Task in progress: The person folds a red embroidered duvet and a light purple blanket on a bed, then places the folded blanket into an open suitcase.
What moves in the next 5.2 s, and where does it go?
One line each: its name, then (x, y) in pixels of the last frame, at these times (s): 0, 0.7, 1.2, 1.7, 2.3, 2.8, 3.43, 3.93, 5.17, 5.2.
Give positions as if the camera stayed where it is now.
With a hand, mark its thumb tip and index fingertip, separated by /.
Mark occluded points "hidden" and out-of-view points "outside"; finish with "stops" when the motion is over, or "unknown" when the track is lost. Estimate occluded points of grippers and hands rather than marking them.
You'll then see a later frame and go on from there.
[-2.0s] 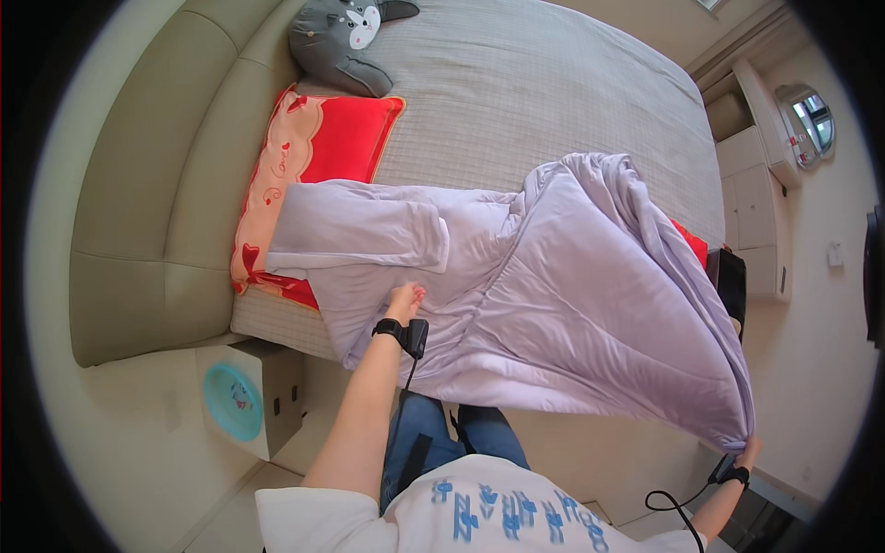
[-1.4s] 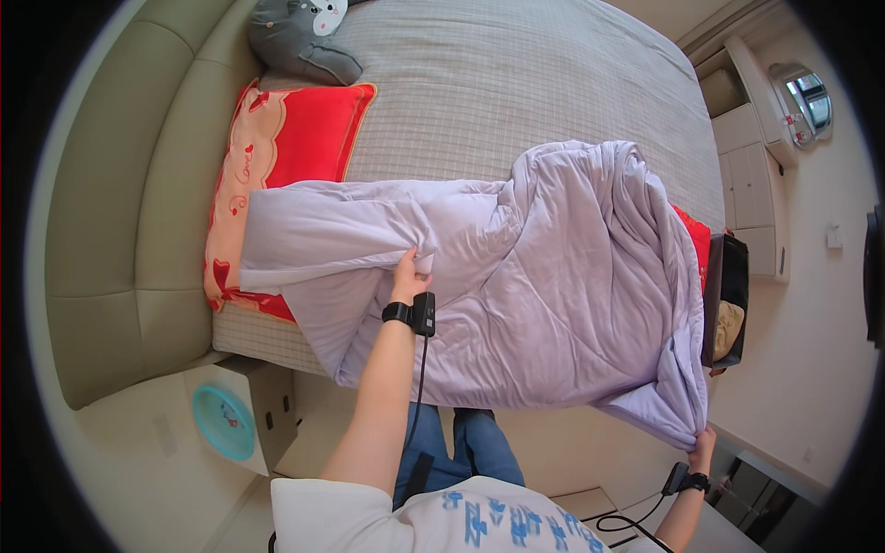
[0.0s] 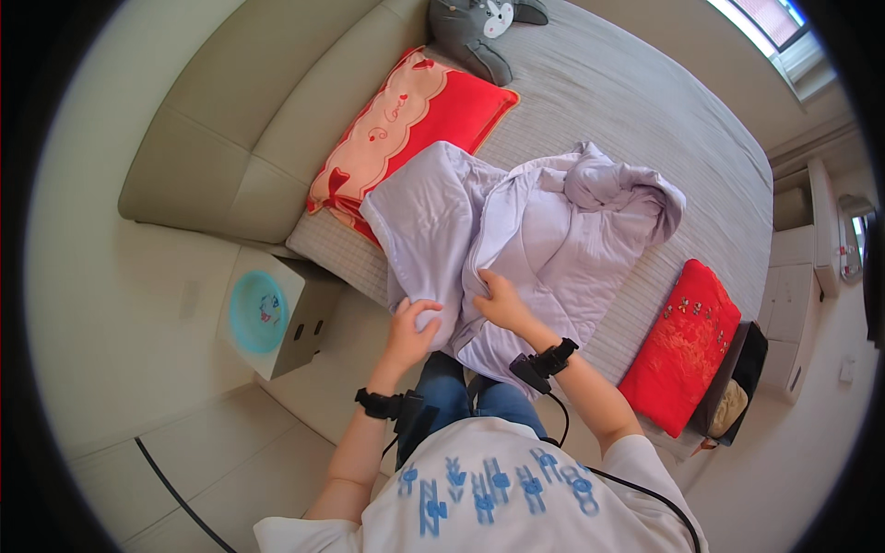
light purple blanket: (505, 249) (511, 251) (477, 289) (472, 288) (494, 292) (469, 301) (481, 324) (472, 314) (477, 288) (486, 286)
left hand: (434, 320)/(437, 309) (461, 313)/(458, 310) (292, 417)/(287, 398) (293, 438)/(293, 426) (312, 444)/(311, 435) (328, 452)/(326, 442) (330, 437)/(329, 425) (335, 442)/(334, 431) stops
right hand: (480, 296)/(479, 274) (462, 330)/(460, 313) (582, 273)/(580, 269) (605, 248)/(606, 238) (742, 266)/(741, 254) (474, 219)/(472, 192) (577, 340)/(572, 333) (481, 238)/(487, 247) (632, 176)/(633, 147) (664, 177)/(670, 144)

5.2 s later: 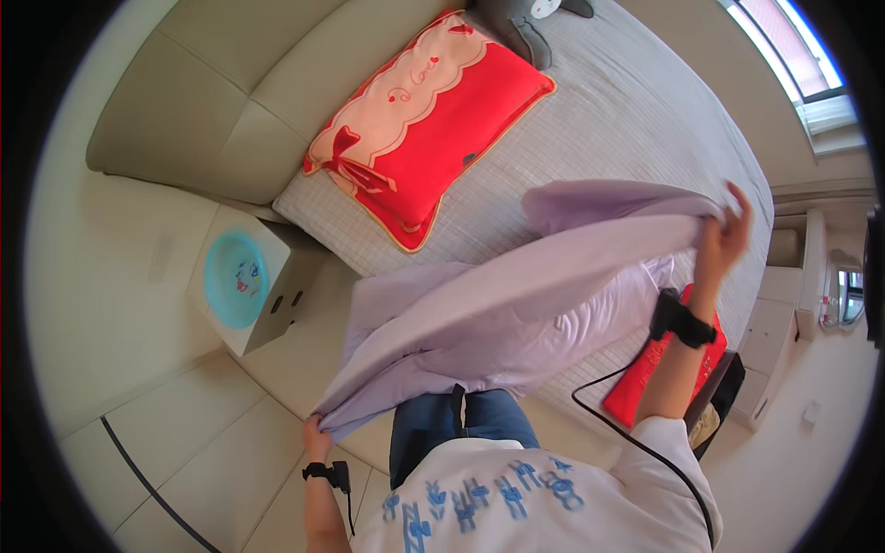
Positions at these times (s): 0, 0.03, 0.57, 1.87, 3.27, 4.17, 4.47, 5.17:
light purple blanket: (519, 297) (532, 298) (523, 314) (543, 328) (545, 263) stops
left hand: (324, 428)/(324, 416) (324, 428)/(324, 416) (319, 422)/(320, 410) (303, 411)/(301, 400) (306, 411)/(307, 398) (311, 414)/(311, 401) (312, 414)/(312, 401) (305, 410)/(306, 392)
right hand: (709, 221)/(719, 193) (739, 233)/(753, 205) (614, 340)/(622, 335) (733, 227)/(728, 217) (637, 234)/(640, 229) (627, 240)/(619, 233) (632, 240)/(626, 232) (660, 228)/(659, 223)

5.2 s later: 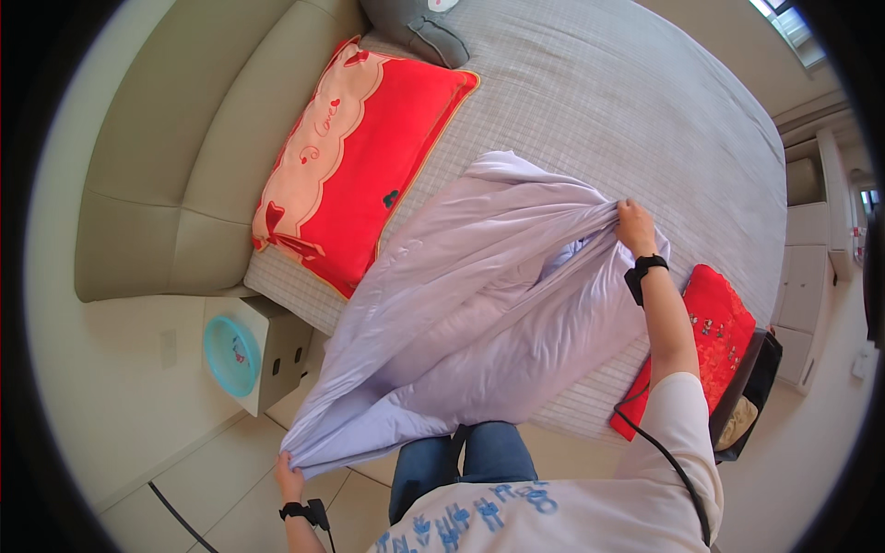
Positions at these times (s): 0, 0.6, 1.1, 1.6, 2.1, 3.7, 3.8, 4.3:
light purple blanket: (477, 304) outside outside hidden outside hidden hidden (449, 403)
left hand: (293, 469)/(291, 455) (89, 363)/(76, 344) (62, 248)/(63, 225) unknown

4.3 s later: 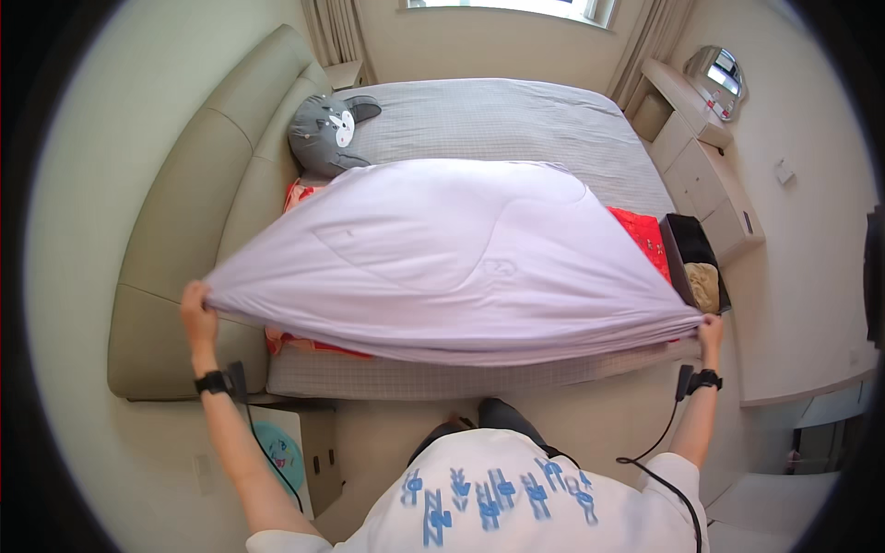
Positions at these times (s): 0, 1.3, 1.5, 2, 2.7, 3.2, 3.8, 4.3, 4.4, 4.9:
light purple blanket: (456, 263) (483, 325) (496, 304) (519, 310) (551, 324) (551, 319) (552, 308) (559, 307) (565, 318) (484, 334)
left hand: (206, 303)/(209, 288) (294, 387)/(298, 378) (343, 331)/(348, 323) (470, 279)/(473, 270) (569, 241)/(575, 247) (580, 243)/(581, 234) (589, 234)/(587, 235) (575, 203)/(575, 206) (581, 208)/(579, 211) (459, 295)/(459, 292)
right hand: (703, 323)/(698, 322) (658, 381)/(655, 380) (585, 343)/(584, 338) (590, 422)/(582, 417) (585, 515)/(586, 510) (584, 511)/(586, 507) (585, 513)/(586, 508) (584, 511)/(585, 506) (587, 511)/(588, 506) (606, 497)/(605, 492)

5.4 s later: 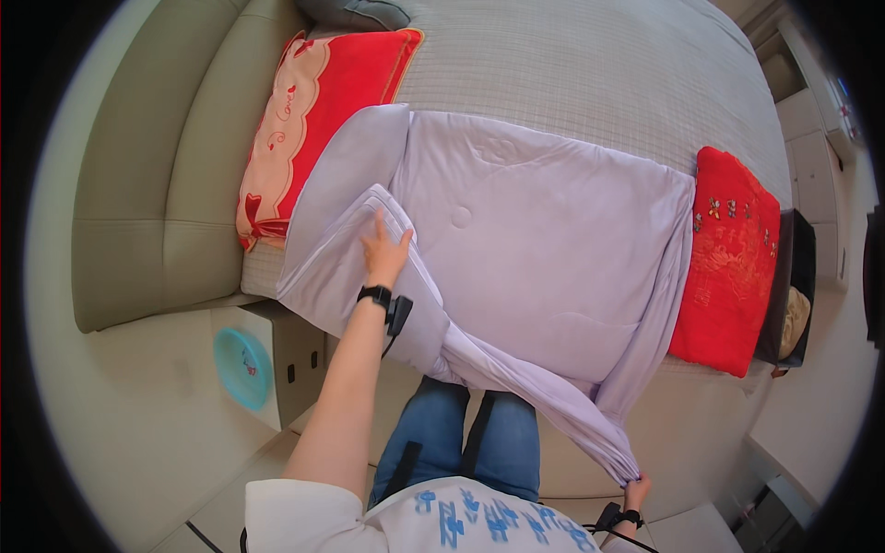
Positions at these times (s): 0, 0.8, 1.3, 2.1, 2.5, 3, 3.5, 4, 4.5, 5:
light purple blanket: (505, 263) (502, 252) (459, 246) hidden (400, 295) (437, 346) (480, 257) (496, 215) (462, 212) (437, 209)
left hand: (406, 234)/(376, 210) (343, 280)/(333, 258) (275, 335)/(272, 319) unknown
right hand: (635, 483)/(637, 474) (629, 496)/(629, 488) (685, 408)/(684, 406) unknown

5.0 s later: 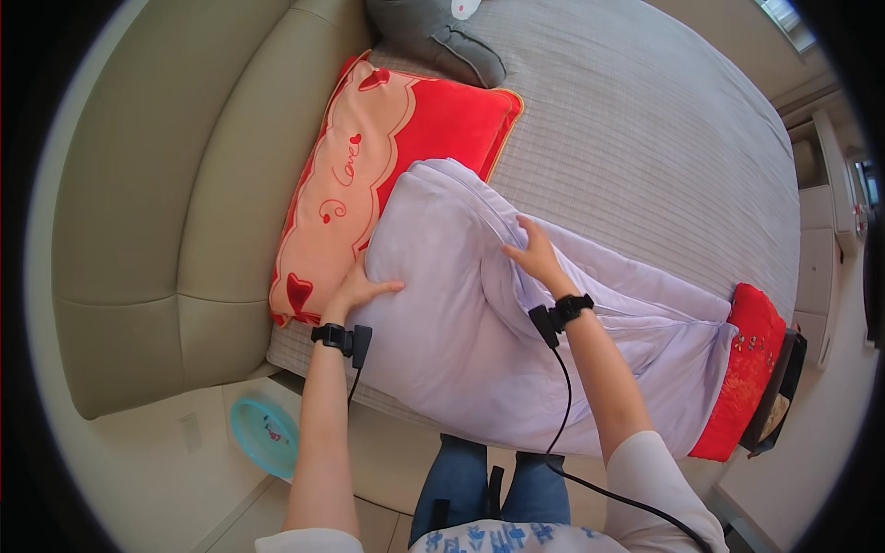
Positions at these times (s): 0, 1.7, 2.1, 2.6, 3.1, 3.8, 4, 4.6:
light purple blanket: (519, 325) (541, 339) (548, 336) (560, 325) (553, 328) (553, 332) (539, 327) (475, 313)
left hand: (404, 282)/(386, 252) (472, 256)/(479, 230) (485, 254)/(470, 240) (477, 219)/(467, 204) (618, 390)/(632, 354) (609, 387)/(624, 351) (593, 394)/(593, 362) (532, 426)/(505, 397)
right hand: (510, 247)/(524, 221) (678, 326)/(683, 315) (692, 331)/(697, 317) (694, 287)/(717, 277) (676, 393)/(697, 384) (684, 415)/(694, 394) (632, 425)/(649, 393) (590, 357)/(597, 346)

